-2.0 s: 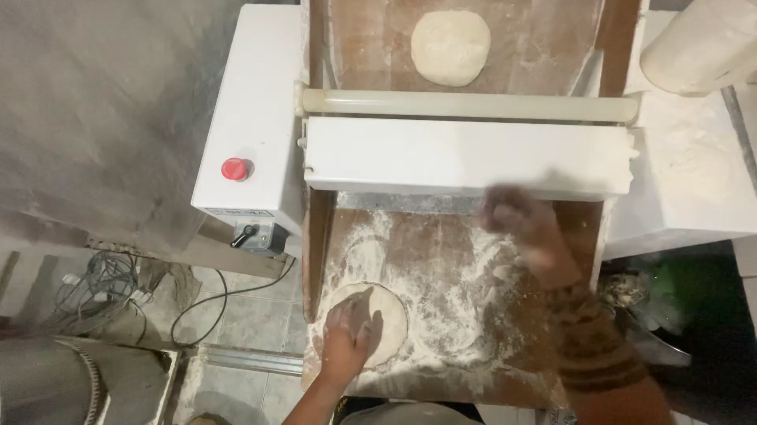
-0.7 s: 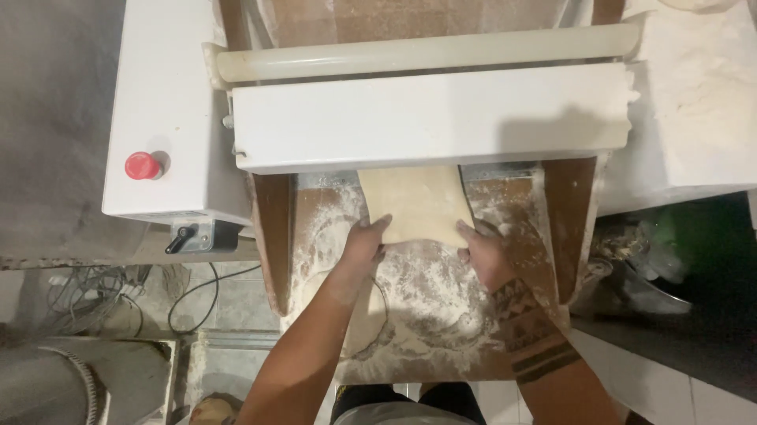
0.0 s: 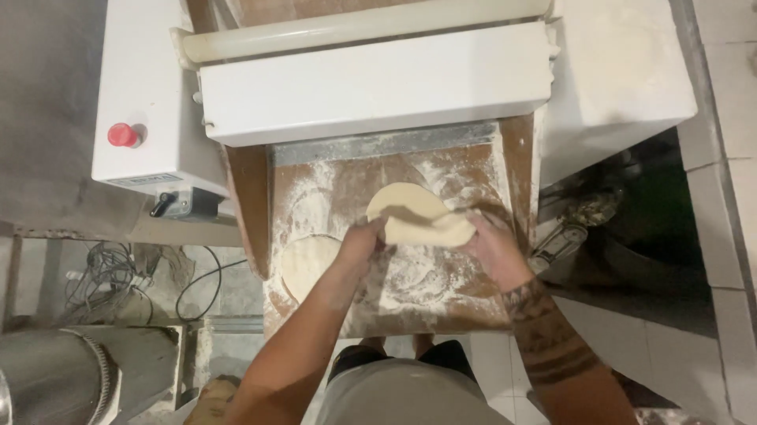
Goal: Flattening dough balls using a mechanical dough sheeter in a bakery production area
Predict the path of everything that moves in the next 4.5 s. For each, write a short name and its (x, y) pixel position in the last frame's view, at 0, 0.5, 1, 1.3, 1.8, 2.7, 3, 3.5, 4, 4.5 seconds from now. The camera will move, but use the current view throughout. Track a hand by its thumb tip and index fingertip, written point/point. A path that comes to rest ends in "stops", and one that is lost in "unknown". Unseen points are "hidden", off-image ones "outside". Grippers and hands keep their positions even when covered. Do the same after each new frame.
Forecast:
dough piece: (416, 217) (459, 243) (458, 250) (458, 250) (458, 250) (458, 250) (458, 250) (458, 250) (458, 250) hidden
dough piece: (310, 267) (310, 267) (318, 270) (308, 277) outside (349, 127) (363, 149) (366, 180) (385, 225) (456, 254)
left hand: (388, 214)/(390, 222) (417, 282)/(415, 279) (307, 272)/(295, 266) (305, 274)/(300, 253) (194, 12)/(201, 9) (322, 137)/(316, 136) (333, 131)/(322, 131) (340, 199)/(337, 197) (356, 234)/(355, 235) (412, 284)/(406, 278)
right hand: (467, 210)/(465, 210) (523, 276)/(530, 258) (354, 261)/(362, 251) (330, 291)/(341, 281) outside (400, 121)/(403, 124) (382, 145)/(387, 149) (396, 210)/(404, 216) (419, 228)/(417, 227) (505, 281)/(508, 279)

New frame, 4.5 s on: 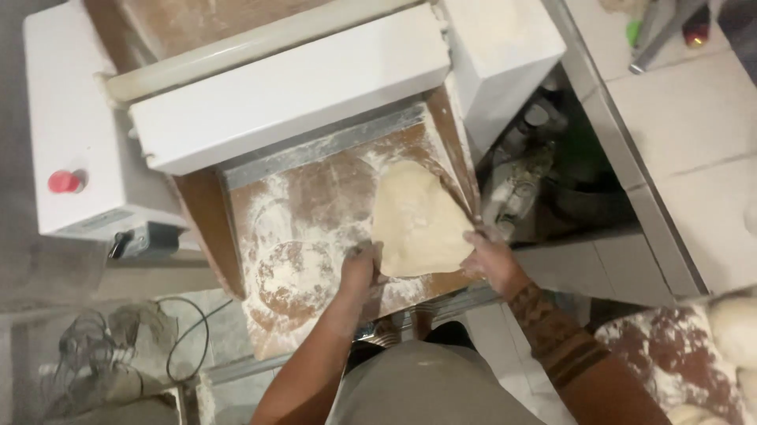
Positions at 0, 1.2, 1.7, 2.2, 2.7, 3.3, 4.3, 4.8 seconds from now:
dough piece: hidden outside outside (724, 371) (307, 310) (236, 291) (256, 287) (233, 285)
dough piece: hidden (713, 382) (700, 380) (702, 410) (432, 282) (359, 248) (357, 251) (352, 239)
left hand: (381, 252)/(375, 249) (739, 303)/(718, 300) outside (670, 354)/(665, 346) (316, 293)/(316, 290) (289, 283)/(276, 261) (280, 284)/(269, 275) (293, 312)/(293, 301)
right hand: (464, 229)/(470, 230) outside outside (731, 424)/(738, 404) (429, 298)/(435, 264) (310, 252)/(297, 222) (332, 249)/(335, 226) (337, 276)/(325, 268)

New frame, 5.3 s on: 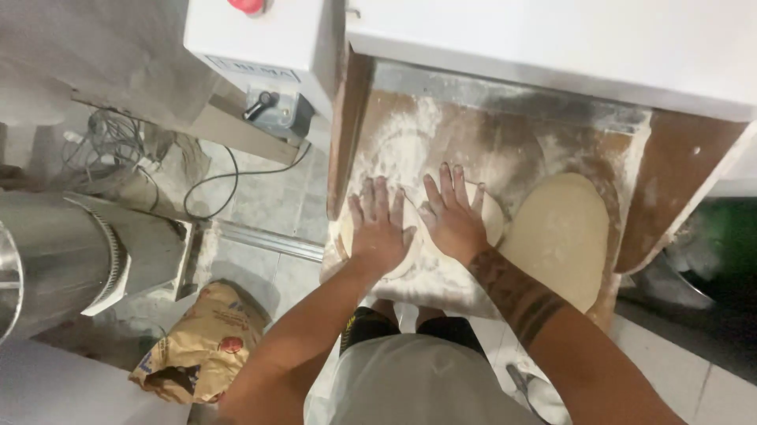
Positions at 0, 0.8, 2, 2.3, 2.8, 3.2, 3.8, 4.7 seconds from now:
dough piece: (378, 233) (385, 245) (390, 240) (406, 243) (406, 243) (406, 243) (406, 243) (392, 238)
dough piece: (466, 220) (451, 219) outside outside (509, 101) (493, 159) (562, 183) (549, 241)
left hand: (416, 229)/(400, 192) (405, 239)/(397, 203) (419, 224)/(420, 214) (486, 76)/(466, 74) (491, 98)/(467, 98) (455, 194)/(452, 184) (529, 166)/(512, 155) (388, 238)/(375, 221)
right hand: (424, 209)/(426, 178) (454, 218)/(473, 177) (526, 182)/(517, 180) (558, 85)/(546, 84) (553, 104)/(544, 106) (539, 204)/(518, 200) (648, 198)/(667, 194) (406, 242)/(421, 223)

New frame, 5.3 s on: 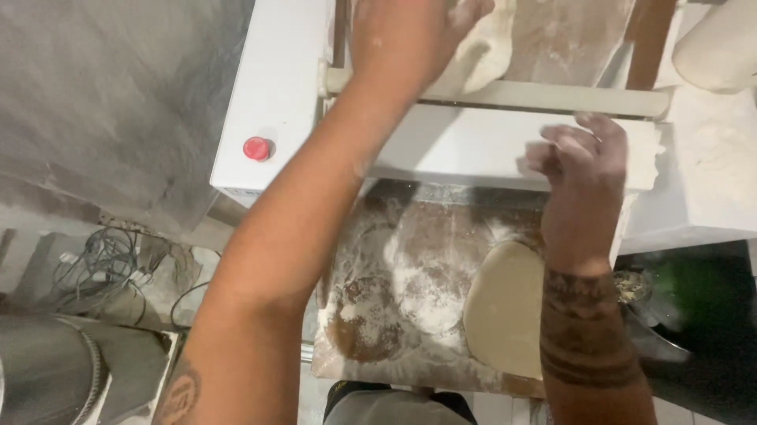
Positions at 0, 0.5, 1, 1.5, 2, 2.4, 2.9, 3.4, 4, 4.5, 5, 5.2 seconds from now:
dough piece: (475, 50) (459, 68) (455, 152) (452, 214) (452, 262) (511, 259) (522, 306) stops
left hand: (476, 13)/outside (424, 252)/(428, 236) (416, 170)/(414, 176) (418, 209)/(410, 208) (403, 279)/(408, 286) (491, 241)/(482, 247) (473, 411)/(470, 416) (488, 407)/(477, 398) outside outside outside outside
right hand: (513, 199)/(510, 186) (472, 252)/(468, 250) (475, 177)/(468, 180) (479, 243)/(478, 254) (514, 299)/(504, 296) (584, 257)/(564, 246) outside outside outside outside outside outside

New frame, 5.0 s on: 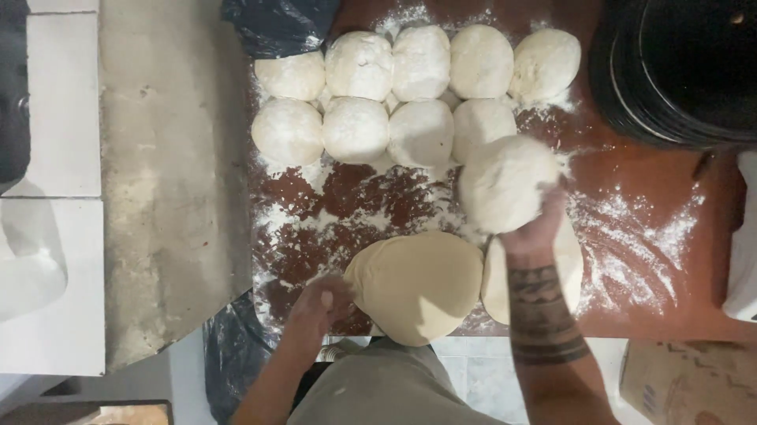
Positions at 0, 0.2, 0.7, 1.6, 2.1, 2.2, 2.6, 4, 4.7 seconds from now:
dough piece: (509, 183) (349, 251) (255, 326) outside outside outside outside outside outside
dough piece: (484, 125) (484, 125) (484, 125) (521, 169) outside outside outside outside outside
left hand: (326, 292)/(343, 281) (304, 231)/(342, 221) (210, 322)/(250, 287) outside/(226, 388) outside outside outside outside outside
right hand: (543, 185)/(516, 144) (371, 243)/(370, 224) (526, 150)/(531, 107) (533, 168)/(505, 208) outside outside outside outside outside

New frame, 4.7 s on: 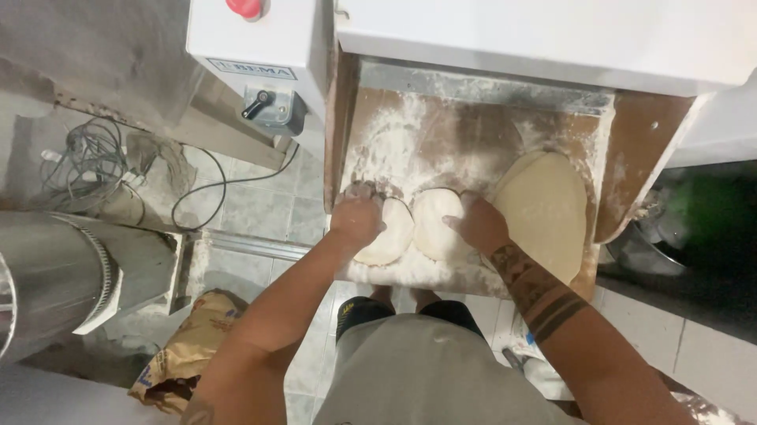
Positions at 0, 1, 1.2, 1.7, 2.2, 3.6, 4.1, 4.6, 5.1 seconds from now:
dough piece: (381, 230) (375, 207) (373, 209) (385, 219) (379, 226) (402, 214) (402, 214) (402, 214) (404, 226)
dough piece: (440, 224) (452, 212) (454, 212) (442, 220) (514, 121) (484, 97) (477, 150) (550, 157) (542, 218)
left hand: (381, 219)/(372, 217) (420, 220)/(420, 185) (417, 221)/(421, 185) (390, 217)/(384, 180) (393, 224)/(385, 192) (475, 55)/(460, 57) (453, 173)/(443, 171) (542, 138)/(527, 147) (433, 244)/(434, 221)
right hand: (442, 219)/(459, 197) (409, 227)/(410, 183) (406, 227)/(414, 186) (445, 217)/(456, 191) (521, 107)/(514, 81) (511, 78)/(502, 96) (534, 184)/(527, 188) (631, 152)/(620, 152) (593, 288)/(585, 289)

